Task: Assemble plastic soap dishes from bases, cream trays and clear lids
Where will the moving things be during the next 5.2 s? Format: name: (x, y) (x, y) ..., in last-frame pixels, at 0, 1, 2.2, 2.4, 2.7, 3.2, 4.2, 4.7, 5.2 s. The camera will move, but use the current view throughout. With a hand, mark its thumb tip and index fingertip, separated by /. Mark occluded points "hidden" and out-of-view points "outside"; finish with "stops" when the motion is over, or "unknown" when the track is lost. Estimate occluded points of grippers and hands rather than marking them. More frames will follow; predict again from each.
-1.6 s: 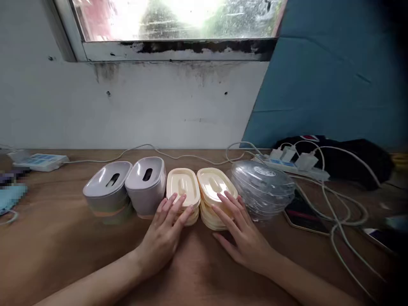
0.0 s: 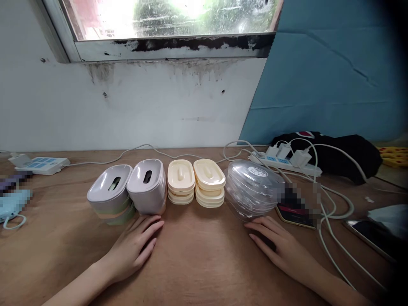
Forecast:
stack of multicolored soap dish bases: (113, 195) (114, 197) (125, 174) (123, 176) stops
stack of gray and peach soap dish bases: (148, 188) (155, 178) stops
stack of clear lids: (254, 189) (243, 175) stops
gray slotted soap dish base: (147, 176) (151, 163) (151, 163) (151, 163) (151, 163) (151, 163) (153, 163) (151, 159) (152, 162)
clear lid with round sticker: (256, 176) (244, 163) stops
left hand: (152, 239)/(164, 225) (124, 220)/(96, 198) (131, 191)/(119, 181) (133, 214)/(122, 200) (158, 214)/(163, 207) (169, 210)/(173, 209) (159, 180)/(152, 170) (159, 177)/(156, 166) (158, 178)/(157, 169)
right hand: (254, 237)/(244, 228) (221, 232)/(206, 226) (190, 222)/(180, 212) (194, 226)/(184, 211) (191, 220)/(186, 199) (224, 206)/(222, 211) (212, 234)/(195, 227) (212, 234)/(194, 227) (212, 201)/(203, 190)

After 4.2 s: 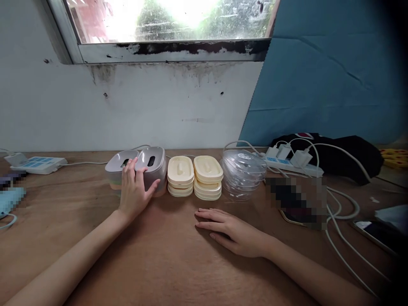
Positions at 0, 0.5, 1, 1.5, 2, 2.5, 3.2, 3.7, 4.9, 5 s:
cream oval tray: (208, 167) (208, 167) (208, 167) (206, 166) (202, 215) (195, 236) (194, 231) (193, 231) (197, 231) (197, 229)
gray slotted soap dish base: (151, 160) (149, 156) (150, 160) (153, 162) (153, 162) (153, 162) (153, 163) (152, 155) (196, 225) (197, 226)
left hand: (157, 178)/(150, 167) (157, 175)/(154, 163) (155, 175)/(155, 166) (157, 175)/(156, 163) (188, 226)/(194, 205) (181, 222)/(183, 229) (159, 177)/(152, 160) (160, 169)/(157, 159) (179, 250)/(194, 237) (178, 253)/(194, 238)
right hand: (212, 234)/(194, 227) (212, 234)/(193, 226) (211, 199)/(202, 188) (208, 178)/(203, 179) (193, 242)/(186, 240) (210, 250)/(195, 209) (202, 256)/(200, 202) (203, 259)/(199, 202) (219, 253)/(201, 208) (220, 256)/(201, 211)

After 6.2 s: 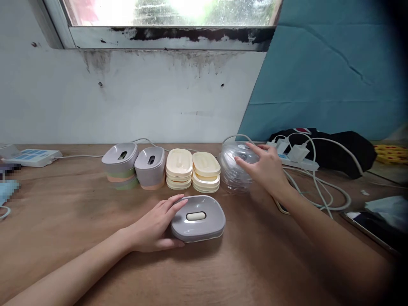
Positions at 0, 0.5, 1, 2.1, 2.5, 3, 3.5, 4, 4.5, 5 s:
cream oval tray: (196, 218) (194, 216) (194, 217) (193, 217) (193, 218) (193, 217) (194, 217) (193, 218) (260, 235) (247, 207)
gray slotted soap dish base: (198, 218) (194, 217) (195, 219) (194, 218) (193, 219) (194, 218) (195, 218) (194, 219) (263, 238) (249, 208)
clear lid with round sticker: (243, 154) (207, 199) (197, 213) (194, 213) (194, 215) (195, 214) (196, 214) (195, 214) (266, 233) (250, 203)
left hand: (181, 244)/(190, 200) (174, 242)/(177, 186) (175, 235)/(179, 188) (175, 237)/(181, 201) (178, 239)/(183, 197) (179, 237)/(182, 196) (177, 238)/(180, 194) (178, 238)/(181, 207) (175, 228)/(183, 224) (176, 227)/(185, 220)
right hand: (236, 155)/(244, 143) (222, 226)/(212, 192) (215, 237)/(202, 193) (215, 245)/(200, 196) (213, 239)/(207, 189) (214, 238)/(203, 194) (214, 239)/(208, 189) (210, 245)/(202, 196) (275, 262)/(278, 216) (265, 226)/(255, 186)

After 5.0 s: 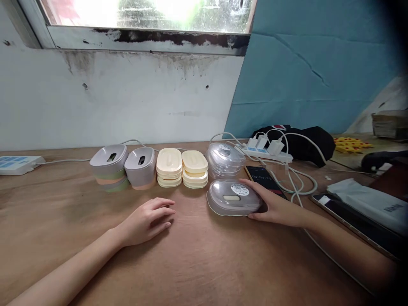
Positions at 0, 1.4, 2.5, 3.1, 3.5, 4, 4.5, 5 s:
gray slotted soap dish base: (234, 199) (225, 192) stops
clear lid with round sticker: (235, 195) (230, 187) stops
cream oval tray: (169, 160) (169, 160) (169, 160) (170, 159) (181, 183) (183, 218) (181, 213) (178, 216)
left hand: (168, 223)/(176, 215) (178, 227)/(179, 201) (175, 207)/(177, 206) (171, 174)/(172, 170) (164, 197)/(167, 197) (167, 246)/(172, 192) (169, 236)/(172, 191) (153, 170)/(140, 165)
right hand: (248, 214)/(238, 179) (182, 228)/(175, 201) (182, 226)/(179, 202) (184, 221)/(182, 208) (215, 208)/(213, 199) (192, 238)/(182, 197) (190, 232)/(183, 194) (188, 236)/(180, 198)

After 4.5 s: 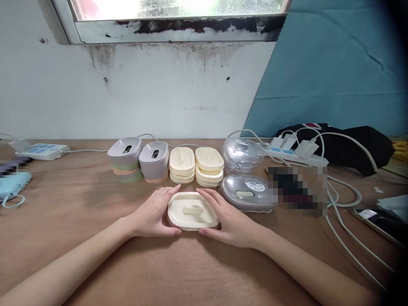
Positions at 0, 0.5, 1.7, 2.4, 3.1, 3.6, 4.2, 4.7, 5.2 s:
gray slotted soap dish base: (154, 153) (154, 153) (190, 208) (191, 212) stops
clear lid with round sticker: (244, 150) (244, 150) (244, 150) (244, 150) (244, 150) (242, 148) (203, 197) (193, 207) (193, 207)
left hand: (179, 232)/(184, 187) (165, 164)/(153, 158) (163, 228)/(182, 216) (172, 232)/(193, 203) (176, 232)/(188, 193) (178, 234)/(188, 192) (180, 236)/(178, 178) (179, 229)/(180, 182) (180, 228)/(182, 188)
right hand: (201, 231)/(196, 191) (199, 235)/(192, 195) (207, 228)/(198, 188) (206, 241)/(198, 190) (227, 164)/(243, 140) (239, 147)/(256, 135) (215, 221)/(210, 184) (211, 228)/(200, 200) (211, 232)/(200, 201)

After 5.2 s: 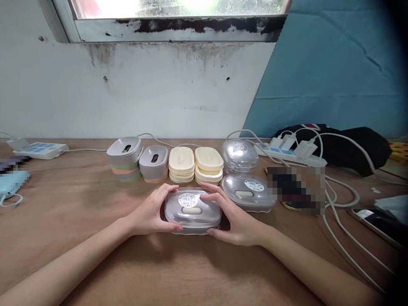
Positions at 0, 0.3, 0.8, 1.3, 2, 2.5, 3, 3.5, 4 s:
cream oval tray: (192, 212) (192, 212) (192, 212) (193, 213) (193, 214) (193, 214) (213, 234) (276, 237) (264, 225)
gray slotted soap dish base: (193, 212) (193, 214) (193, 214) (194, 215) (194, 215) (194, 215) (214, 236) (279, 240) (267, 227)
clear lid with round sticker: (193, 207) (192, 208) (192, 208) (193, 209) (194, 210) (193, 209) (214, 230) (280, 234) (268, 221)
left hand: (180, 228)/(182, 188) (182, 230)/(182, 189) (181, 232)/(182, 190) (183, 235)/(181, 190) (182, 234)/(183, 193) (182, 235)/(181, 192) (183, 250)/(185, 190) (183, 243)/(185, 193) (183, 240)/(187, 194)
right hand: (210, 232)/(200, 201) (211, 232)/(201, 202) (209, 233)/(202, 202) (211, 236)/(202, 202) (210, 237)/(202, 202) (207, 237)/(200, 203) (234, 265)/(209, 207) (304, 266)/(271, 210) (296, 252)/(263, 199)

